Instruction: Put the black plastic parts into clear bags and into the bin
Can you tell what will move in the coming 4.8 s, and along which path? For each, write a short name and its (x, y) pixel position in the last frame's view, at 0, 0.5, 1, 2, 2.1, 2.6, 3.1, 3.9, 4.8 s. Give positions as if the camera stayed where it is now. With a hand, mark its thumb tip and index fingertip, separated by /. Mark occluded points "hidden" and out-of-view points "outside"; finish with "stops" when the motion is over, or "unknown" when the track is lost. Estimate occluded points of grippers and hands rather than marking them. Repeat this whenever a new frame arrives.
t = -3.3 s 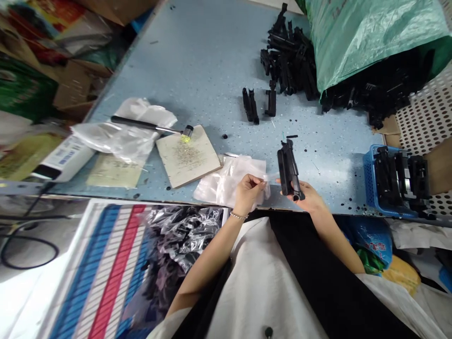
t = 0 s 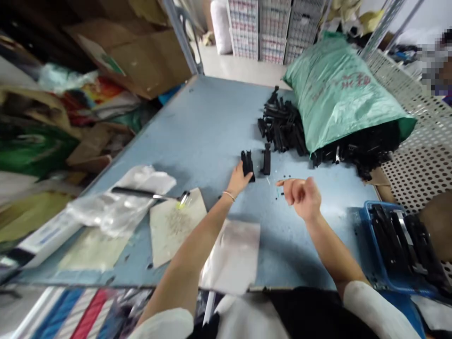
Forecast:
bunch of black plastic parts: (282, 125) (282, 129) (281, 142) (285, 182) (285, 182) (288, 184) stops
black plastic part: hidden hidden hidden hidden (252, 156) (297, 232) (279, 314) (269, 295) (284, 258)
left hand: (255, 175)/(249, 165) (248, 160)/(241, 151) (250, 159)/(240, 149) unknown
right hand: (309, 177)/(297, 203) (282, 115)/(285, 113) (275, 125)/(280, 124) (292, 180)/(295, 176) (293, 188)/(297, 180) (292, 220)/(293, 200) (290, 264)/(294, 258) (285, 253)/(283, 256) (305, 222)/(301, 222)

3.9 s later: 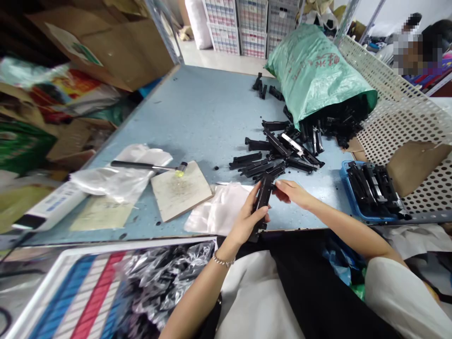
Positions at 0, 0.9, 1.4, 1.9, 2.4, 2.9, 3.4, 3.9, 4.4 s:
black plastic part: (262, 202) (275, 197) (288, 191) stops
black plastic part: hidden (301, 163) (294, 185) (276, 184) (280, 192) (285, 200) stops
black plastic part: hidden hidden hidden hidden (272, 171) (269, 172) (270, 196) (251, 188) (286, 199)
black plastic part: hidden hidden hidden hidden hidden hidden (259, 168) (259, 168) (253, 178)
left hand: (266, 207)/(258, 183) (274, 195)/(273, 189) (293, 185)/(291, 178) (280, 182)/(278, 187) unknown
right hand: (274, 184)/(274, 195) (292, 177)/(290, 179) (301, 181)/(295, 187) (283, 172)/(281, 181) (269, 202)/(273, 216) (272, 179)/(269, 175) (276, 178)/(274, 181) (269, 199)/(271, 205) (266, 187)/(266, 185)

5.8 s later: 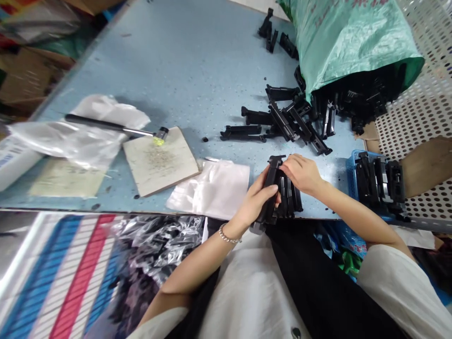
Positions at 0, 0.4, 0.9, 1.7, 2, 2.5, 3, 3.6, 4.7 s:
black plastic part: (268, 193) (259, 181) (266, 188) hidden hidden hidden (267, 178) (267, 178) hidden
black plastic part: (282, 121) (282, 121) (285, 121) (269, 172) (260, 185) (261, 186) (251, 175) (248, 175) (228, 175)
left hand: (275, 184)/(272, 167) (259, 172)/(256, 157) (267, 180)/(260, 165) (272, 178)/(261, 161) (264, 175)/(261, 161) (265, 174)/(261, 161) (251, 158)/(254, 156) (239, 176)/(242, 171) (206, 192)/(215, 171)
right hand: (283, 168)/(285, 172) (263, 200)/(268, 204) (290, 133)/(290, 129) (277, 165)/(276, 177) (270, 174)/(277, 173) (269, 174)/(280, 176) (256, 210)/(264, 202) (259, 201)/(258, 184) (255, 189)/(244, 196)

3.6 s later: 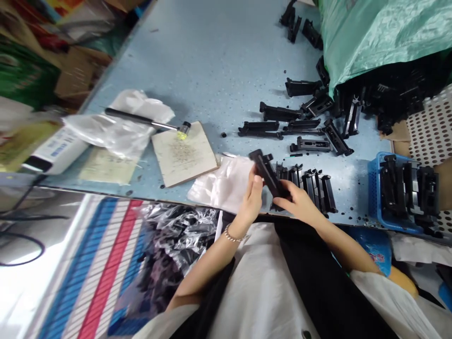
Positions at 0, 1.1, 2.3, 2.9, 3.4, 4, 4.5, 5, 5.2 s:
black plastic part: (297, 179) (297, 179) (297, 179) (297, 179) (297, 179) (297, 179) (288, 185) (278, 160) (264, 157)
black plastic part: (282, 176) hidden (280, 186) (284, 176) (277, 188) (212, 203) hidden hidden hidden
black plastic part: (268, 176) (250, 176) hidden hidden hidden hidden hidden hidden hidden
clear plastic bag: hidden hidden hidden (245, 185) (243, 187) (221, 206) hidden hidden hidden
left hand: (256, 175)/(258, 169) (223, 187)/(232, 168) (164, 241)/(165, 243) (249, 187)/(245, 190) (229, 188)/(238, 175) (217, 235)/(224, 220) (164, 217)/(162, 216) (247, 182)/(247, 186) (243, 185)/(247, 183)
right hand: (274, 201)/(274, 183) (272, 189)/(260, 195) (281, 198)/(282, 187) (281, 183)/(276, 181) (273, 194)/(268, 195) (262, 206)/(252, 198) (297, 171)/(286, 171) (279, 175)/(274, 178) (266, 172)/(261, 177)

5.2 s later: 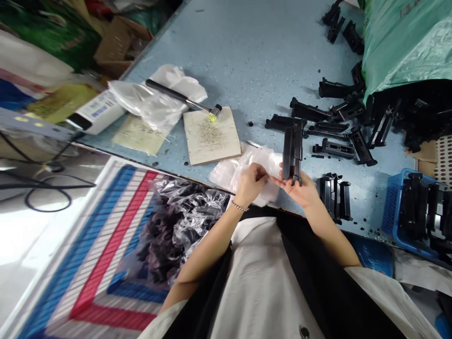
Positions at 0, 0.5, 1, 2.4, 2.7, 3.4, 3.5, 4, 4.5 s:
black plastic part: (330, 196) (330, 196) (330, 196) (330, 196) (330, 196) (330, 196) (330, 196) (329, 201) (298, 171)
black plastic part: (292, 153) (282, 190) (285, 196) hidden hidden hidden hidden hidden hidden
clear plastic bag: (267, 174) (265, 178) (258, 178) (175, 211) hidden hidden hidden hidden hidden
clear plastic bag: hidden hidden hidden hidden (265, 168) (269, 178) (272, 180) (274, 178) (278, 180)
left hand: (263, 176)/(267, 176) (258, 179)/(271, 162) (242, 179)/(247, 155) (184, 207)/(182, 201) (280, 187)/(281, 184) (276, 177)/(273, 180) (275, 177)/(271, 180) (276, 179)/(283, 176) (281, 181)/(290, 176)
right hand: (292, 167)/(286, 172) (292, 199)/(283, 201) (295, 205)/(289, 211) (272, 183)/(267, 170) unknown

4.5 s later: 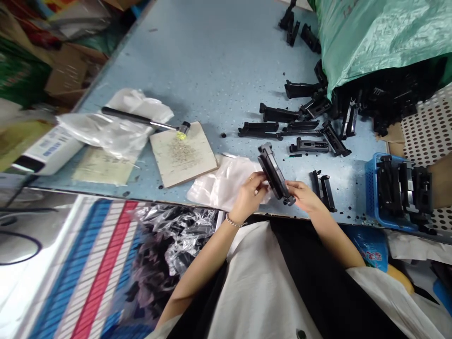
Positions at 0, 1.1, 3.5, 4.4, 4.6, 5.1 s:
black plastic part: (325, 192) (325, 192) (322, 197) (276, 165) (274, 161) (272, 160)
black plastic part: (275, 174) (287, 189) hidden hidden hidden hidden
clear plastic bag: (258, 186) (279, 170) hidden hidden hidden hidden
left hand: (261, 186)/(269, 180) (263, 182)/(280, 169) unknown
right hand: (285, 187)/(279, 190) (287, 195)/(280, 197) (325, 204)/(327, 201) (279, 174)/(273, 179) (275, 171)/(271, 178) (272, 169)/(268, 175)

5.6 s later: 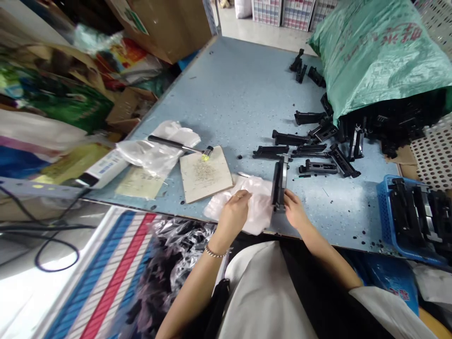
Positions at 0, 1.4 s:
right hand: (280, 194)/(279, 198) (310, 171)/(310, 159)

